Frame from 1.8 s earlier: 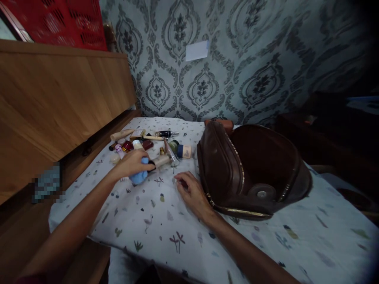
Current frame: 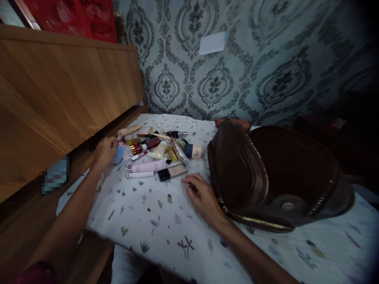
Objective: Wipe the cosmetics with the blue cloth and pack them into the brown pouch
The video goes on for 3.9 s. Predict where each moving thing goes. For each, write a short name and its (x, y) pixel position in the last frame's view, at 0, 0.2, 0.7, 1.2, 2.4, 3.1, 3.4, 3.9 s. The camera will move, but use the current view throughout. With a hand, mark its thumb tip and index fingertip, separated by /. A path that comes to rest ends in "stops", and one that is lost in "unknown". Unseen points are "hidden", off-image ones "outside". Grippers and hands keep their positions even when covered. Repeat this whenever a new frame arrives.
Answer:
blue cloth: (118, 155) (114, 154) (126, 162) (131, 167) (184, 191) (173, 191) (173, 188) (171, 187)
red jar with gold lid: (136, 148) (136, 148) (135, 148) (144, 147) (202, 200) (200, 192) (201, 190) (185, 207)
left hand: (116, 143)/(119, 142) (113, 141)/(117, 141) (138, 150)/(134, 143) (146, 151)/(141, 141) (189, 187)/(183, 184) (178, 182)/(171, 183) (177, 182)/(175, 177) (177, 183)/(177, 182)
right hand: (187, 185)/(180, 184) (187, 185)/(180, 183) (186, 186)/(180, 185) (176, 193)/(169, 183) (182, 199)/(188, 165) (178, 193)/(187, 180) (183, 190)/(190, 179) (172, 213)/(175, 197)

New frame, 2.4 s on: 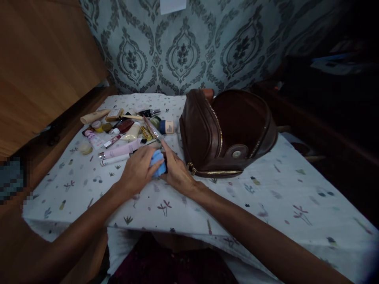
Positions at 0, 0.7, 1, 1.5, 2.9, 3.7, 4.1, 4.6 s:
blue cloth: (158, 163) (148, 165) (147, 163) (145, 162) (146, 163) (149, 172) (147, 175) (184, 167)
red jar with gold lid: (164, 162) (164, 156) (163, 153) (151, 172) (161, 153) (196, 146) hidden hidden
left hand: (161, 158)/(157, 157) (151, 156)/(146, 159) (150, 156)/(149, 152) (150, 157)/(151, 157) (146, 153)/(150, 146) (155, 160)/(151, 149) (151, 147)/(152, 141) (197, 128)/(207, 125)
right hand: (159, 171)/(159, 139) (154, 166)/(162, 153) (156, 162)/(164, 152) (149, 184)/(150, 170) (164, 152)/(160, 149) (154, 164)/(161, 141) (160, 164)/(156, 144) (208, 163)/(212, 123)

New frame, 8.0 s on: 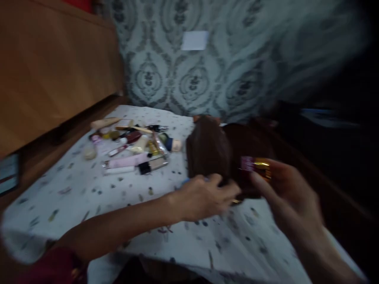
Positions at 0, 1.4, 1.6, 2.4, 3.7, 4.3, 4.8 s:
blue cloth: (186, 182) hidden hidden hidden hidden (157, 153) (154, 152)
red jar with gold lid: (256, 167) hidden (215, 163) (246, 173) hidden hidden hidden
left hand: (225, 197)/(228, 190) (210, 190)/(258, 200) (209, 188)/(251, 198) (213, 191)/(247, 198) (169, 158)/(169, 158) (168, 136)/(169, 132) (165, 142)/(163, 135)

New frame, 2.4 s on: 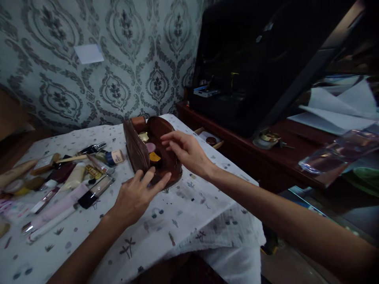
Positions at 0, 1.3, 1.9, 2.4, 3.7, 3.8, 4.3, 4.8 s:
blue cloth: hidden hidden (98, 176) (95, 176) (75, 185) (84, 187) (81, 201) (85, 194)
green jar with dark lid: (101, 157) (101, 157) (100, 158) (100, 159) (75, 158) (85, 161) (103, 182) (104, 183)
left hand: (146, 183)/(168, 174) (108, 176)/(110, 174) (100, 154)/(101, 150) (103, 161)/(98, 155) (75, 162)/(70, 154) (87, 166)/(84, 156) (87, 179)/(92, 179) (86, 193)/(94, 182)
right hand: (170, 142)/(160, 140) (118, 196)/(106, 202) (115, 191)/(106, 193) (116, 192)/(107, 193) unknown

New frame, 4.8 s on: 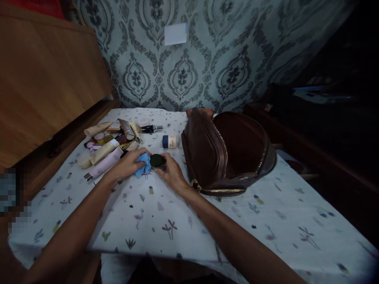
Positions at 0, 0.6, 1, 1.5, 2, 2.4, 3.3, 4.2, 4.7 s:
blue cloth: (143, 164) (150, 157) (152, 158) (154, 162) (150, 161) (149, 160) (156, 156) (159, 155) (153, 166)
green jar with dark lid: (157, 161) (156, 167) (159, 167) (160, 166) (162, 161) (158, 158) (159, 162) (165, 160) (167, 155)
left hand: (145, 163)/(152, 157) (157, 164)/(159, 153) (160, 165)/(160, 156) (158, 160)/(157, 160) (158, 158)/(155, 156) (159, 160)/(156, 151) (163, 168)/(162, 150) (162, 164)/(163, 150) (163, 160)/(156, 163)
right hand: (156, 169)/(157, 158) (151, 174)/(153, 163) (151, 173)/(156, 164) (151, 170)/(154, 160) (156, 166)/(160, 155) (157, 164)/(159, 153) (159, 158)/(162, 159) (167, 153)/(166, 157) (161, 159)/(168, 148)

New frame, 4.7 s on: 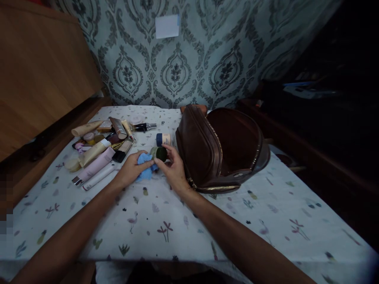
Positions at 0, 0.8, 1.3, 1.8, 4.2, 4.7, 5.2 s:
blue cloth: (146, 166) (155, 161) (143, 162) (166, 154) (215, 174) (216, 175) (219, 177)
green jar with dark lid: (160, 154) (164, 160) (155, 160) (196, 152) hidden (228, 167) (228, 167)
left hand: (156, 160)/(149, 163) (154, 165)/(158, 158) (152, 157)/(149, 154) (185, 127)/(179, 136) (204, 183)/(226, 180) (205, 185)/(229, 181) (210, 188)/(229, 184)
right hand: (154, 158)/(161, 146) (157, 164)/(160, 153) (147, 167)/(152, 151) (191, 165)/(191, 135) (233, 164)/(229, 158) unknown

